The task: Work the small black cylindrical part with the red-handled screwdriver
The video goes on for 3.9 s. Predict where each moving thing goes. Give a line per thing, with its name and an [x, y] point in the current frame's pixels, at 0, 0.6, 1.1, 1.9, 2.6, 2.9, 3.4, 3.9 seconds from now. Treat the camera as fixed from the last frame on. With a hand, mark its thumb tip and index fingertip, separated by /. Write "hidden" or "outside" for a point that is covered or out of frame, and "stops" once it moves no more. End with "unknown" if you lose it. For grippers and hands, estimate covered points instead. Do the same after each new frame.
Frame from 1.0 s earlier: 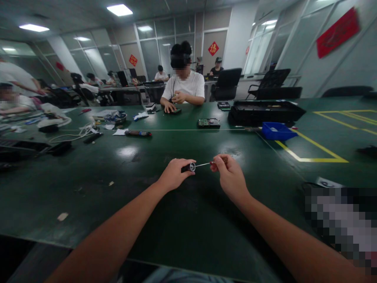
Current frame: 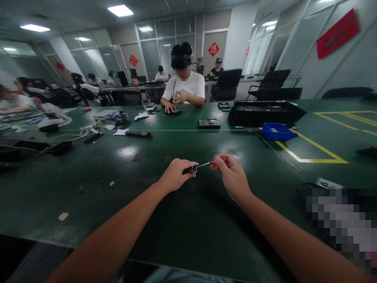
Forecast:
small black cylindrical part with silver rim: [190, 170] [190, 168] [190, 168] [190, 168] [190, 169] [192, 171] [181, 157] [193, 171]
left hand: [195, 175]/[199, 165] [195, 174]/[198, 163] [194, 173]/[197, 164] [195, 174]/[198, 163] [195, 175]/[198, 165] [196, 176]/[199, 167] [190, 157]/[189, 155] [199, 176]/[199, 172]
right hand: [216, 157]/[214, 158] [216, 156]/[214, 158] [211, 163]/[211, 165] [218, 155]/[215, 158] [216, 158]/[214, 160] [214, 160]/[213, 162] [217, 158]/[215, 160] [220, 155]/[218, 157]

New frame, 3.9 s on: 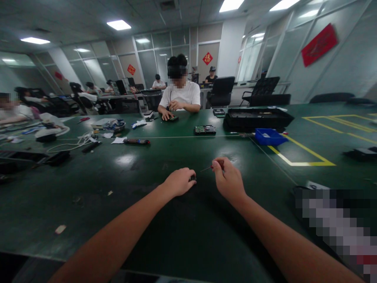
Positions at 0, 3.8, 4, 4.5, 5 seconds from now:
small black cylindrical part with silver rim: [190, 178] hidden [81, 162] [166, 160] [184, 179]
red-handled screwdriver: [213, 167] [207, 172] [207, 172] [207, 173] [203, 177]
right hand: [214, 162]/[213, 164] [208, 166]/[206, 169] [208, 166]/[206, 169] [208, 167]/[207, 170] [203, 172]/[202, 175]

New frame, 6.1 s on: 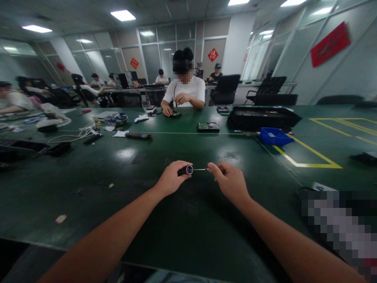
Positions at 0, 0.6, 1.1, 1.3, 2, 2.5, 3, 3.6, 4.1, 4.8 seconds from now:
right hand: [209, 164]/[213, 174] [206, 174]/[204, 170] [209, 169]/[204, 165] [208, 173]/[203, 168] [217, 158]/[215, 165] [212, 161]/[210, 166] [207, 169]/[207, 168] [207, 170]/[204, 166] [208, 168]/[204, 167] [216, 159]/[214, 165]

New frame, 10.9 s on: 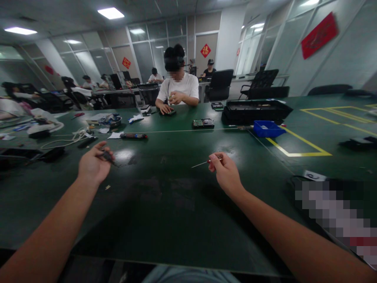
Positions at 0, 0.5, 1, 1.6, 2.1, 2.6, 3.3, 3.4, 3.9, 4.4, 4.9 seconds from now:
small black cylindrical part with silver rim: [107, 156] [180, 159] [184, 170] [184, 165] stops
left hand: [105, 152]/[105, 144] [180, 161]/[185, 149] [184, 174]/[192, 163] [187, 169]/[190, 159] stops
right hand: [211, 154]/[209, 159] [215, 153]/[212, 157] [207, 156]/[208, 163] [208, 157]/[205, 157] [207, 157]/[207, 160] [203, 162]/[207, 166] [205, 163]/[203, 159] [206, 160]/[206, 159] [214, 152]/[211, 157] [207, 156]/[209, 163] [204, 162]/[204, 162]

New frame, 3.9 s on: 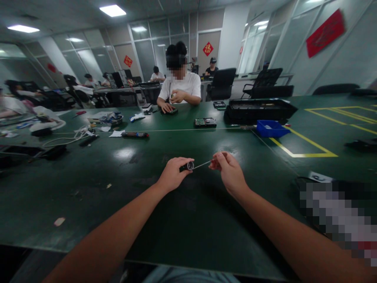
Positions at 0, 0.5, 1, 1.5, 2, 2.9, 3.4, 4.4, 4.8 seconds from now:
right hand: [217, 152]/[214, 157] [210, 156]/[211, 163] [206, 162]/[207, 162] [206, 161]/[203, 159] [205, 163]/[201, 159] [207, 162]/[205, 156] [207, 162]/[206, 155] [212, 154]/[209, 157] [217, 153]/[215, 158]

